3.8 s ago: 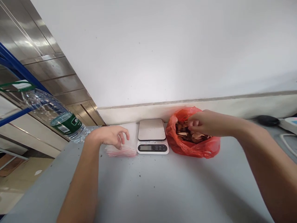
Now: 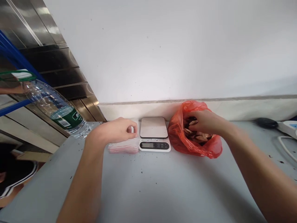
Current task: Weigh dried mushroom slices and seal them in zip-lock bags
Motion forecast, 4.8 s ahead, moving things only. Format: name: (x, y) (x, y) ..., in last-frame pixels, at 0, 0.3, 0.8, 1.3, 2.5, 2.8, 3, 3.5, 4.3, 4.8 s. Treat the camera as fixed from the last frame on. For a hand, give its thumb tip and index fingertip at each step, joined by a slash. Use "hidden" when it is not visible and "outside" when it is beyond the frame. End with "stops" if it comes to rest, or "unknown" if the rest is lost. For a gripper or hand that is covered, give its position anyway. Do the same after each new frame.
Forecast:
dark curved mushroom slice: hidden hidden (206, 125) (166, 118) (151, 134) (151, 134) (151, 134) (151, 134) (152, 131) (152, 131)
round brown mushroom slice: hidden hidden (205, 112) (165, 104) (160, 128) stops
small dark mushroom slice: hidden hidden (202, 105) (166, 97) (157, 109) (161, 111) (161, 112) (162, 114) (165, 117) (172, 110)
pale mushroom piece: hidden hidden (196, 119) (159, 111) (145, 132) (145, 132) (145, 132) (146, 131) (147, 130) hidden
left hand: (130, 138)/(131, 140) (131, 138)/(132, 140) (129, 137)/(131, 139) (133, 133)/(130, 134) (134, 134)/(136, 129) (133, 134)/(134, 128) (133, 134)/(134, 129) (148, 143)/(138, 136) (148, 137)/(140, 134) (146, 138)/(142, 135)
right hand: (193, 128)/(186, 126) (196, 123)/(187, 118) (195, 114)/(189, 106) (163, 109)/(158, 98) (153, 114)/(150, 107) (158, 116)/(155, 111) (160, 116)/(157, 112) (166, 118)/(158, 118) (168, 121)/(159, 119) (177, 108)/(173, 111)

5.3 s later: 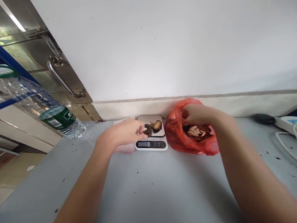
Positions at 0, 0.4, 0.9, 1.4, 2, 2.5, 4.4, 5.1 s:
clear zip-lock bag: (125, 146) (125, 146) (125, 146) (125, 146) (125, 146) (121, 135) (125, 135) (125, 136)
tan mushroom slice: hidden hidden (192, 113) (151, 123) (148, 123) (148, 123) (149, 125) (149, 121)
left hand: (143, 138)/(135, 136) (142, 139)/(135, 137) (141, 139)/(135, 136) (138, 140)/(132, 138) (121, 144)/(120, 139) (116, 137)/(117, 137) (135, 139)/(136, 130) (137, 140)/(136, 130)
right hand: (188, 124)/(191, 121) (190, 120)/(191, 118) (193, 113)/(185, 107) (154, 120)/(148, 119) (158, 116)/(153, 119) (153, 117)/(147, 118) (153, 130)/(148, 125) (153, 126)/(149, 123)

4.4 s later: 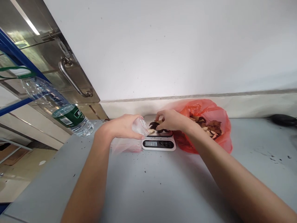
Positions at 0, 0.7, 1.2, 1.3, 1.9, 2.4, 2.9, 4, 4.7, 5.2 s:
clear zip-lock bag: (133, 133) (133, 134) (131, 135) (130, 135) (127, 138) (146, 132) (161, 125) (164, 113) (168, 115) (164, 112)
dark curved mushroom slice: (155, 126) (157, 128) (134, 120) (124, 141) (117, 144) (136, 157) (159, 139) (161, 130) (169, 133) (161, 128)
round brown mushroom slice: (163, 128) (162, 128) (139, 116) (134, 120) (136, 134) (138, 149) (169, 133) (171, 121) (180, 124) (172, 121)
pale mushroom piece: (151, 131) (151, 131) (151, 131) (151, 131) (149, 118) hidden hidden hidden hidden hidden
left hand: (143, 138)/(143, 128) (145, 139)/(143, 129) (150, 133)/(149, 122) (147, 133)/(144, 122) (137, 135)/(135, 129) (154, 125)/(158, 103) (158, 114)/(149, 105) (153, 101)/(146, 99) (159, 114)/(149, 112) (158, 113)/(145, 112)
right hand: (161, 129)/(155, 124) (161, 126)/(156, 123) (144, 124)/(132, 120) (143, 119)/(135, 119) (148, 121)/(147, 121) (167, 120)/(170, 119) (165, 113)/(186, 111) (167, 106)/(176, 111) (172, 93)/(176, 104) (175, 92)/(178, 102)

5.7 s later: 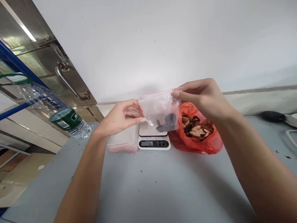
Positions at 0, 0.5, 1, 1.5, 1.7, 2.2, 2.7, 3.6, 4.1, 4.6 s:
dark curved mushroom slice: (161, 127) (159, 127) (157, 129) (153, 133) (153, 133) (147, 139) (144, 139) (148, 135) (145, 138) (146, 129)
round brown mushroom slice: (170, 120) (170, 121) (166, 123) (163, 128) (163, 128) (158, 137) (156, 136) (161, 133) (157, 135) (157, 127)
left hand: (152, 119)/(144, 115) (152, 122)/(145, 120) (149, 116)/(149, 113) (146, 107)/(145, 116) (144, 108)/(146, 113) (149, 111)/(148, 119) (149, 108)/(148, 117) (149, 110)/(150, 116) (150, 112)/(150, 118) (152, 115)/(151, 116)
right hand: (165, 95)/(174, 101) (167, 93)/(173, 101) (162, 99)/(171, 104) (165, 111)/(179, 112) (168, 110)/(179, 111) (161, 116)/(168, 120) (158, 119)/(168, 121) (160, 115)/(167, 121) (160, 118)/(167, 120) (163, 113)/(178, 115)

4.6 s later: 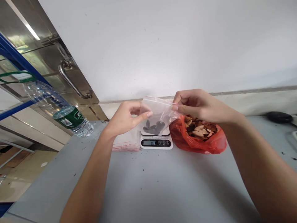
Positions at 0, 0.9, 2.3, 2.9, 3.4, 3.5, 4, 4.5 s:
clear zip-lock bag: hidden hidden (282, 127) (268, 132) stops
left hand: (155, 114)/(153, 115) (160, 127)/(158, 117) (207, 127)/(201, 134) (181, 125)/(179, 132) (174, 127)/(173, 133) (174, 127)/(173, 134) (171, 125)/(169, 131) (167, 125)/(167, 130)
right hand: (166, 112)/(182, 114) (176, 106)/(193, 111) (233, 120)/(216, 117) (195, 134)/(184, 124) (191, 131)/(180, 126) (191, 130)/(181, 128) (195, 128)/(185, 130) (192, 127)/(193, 127)

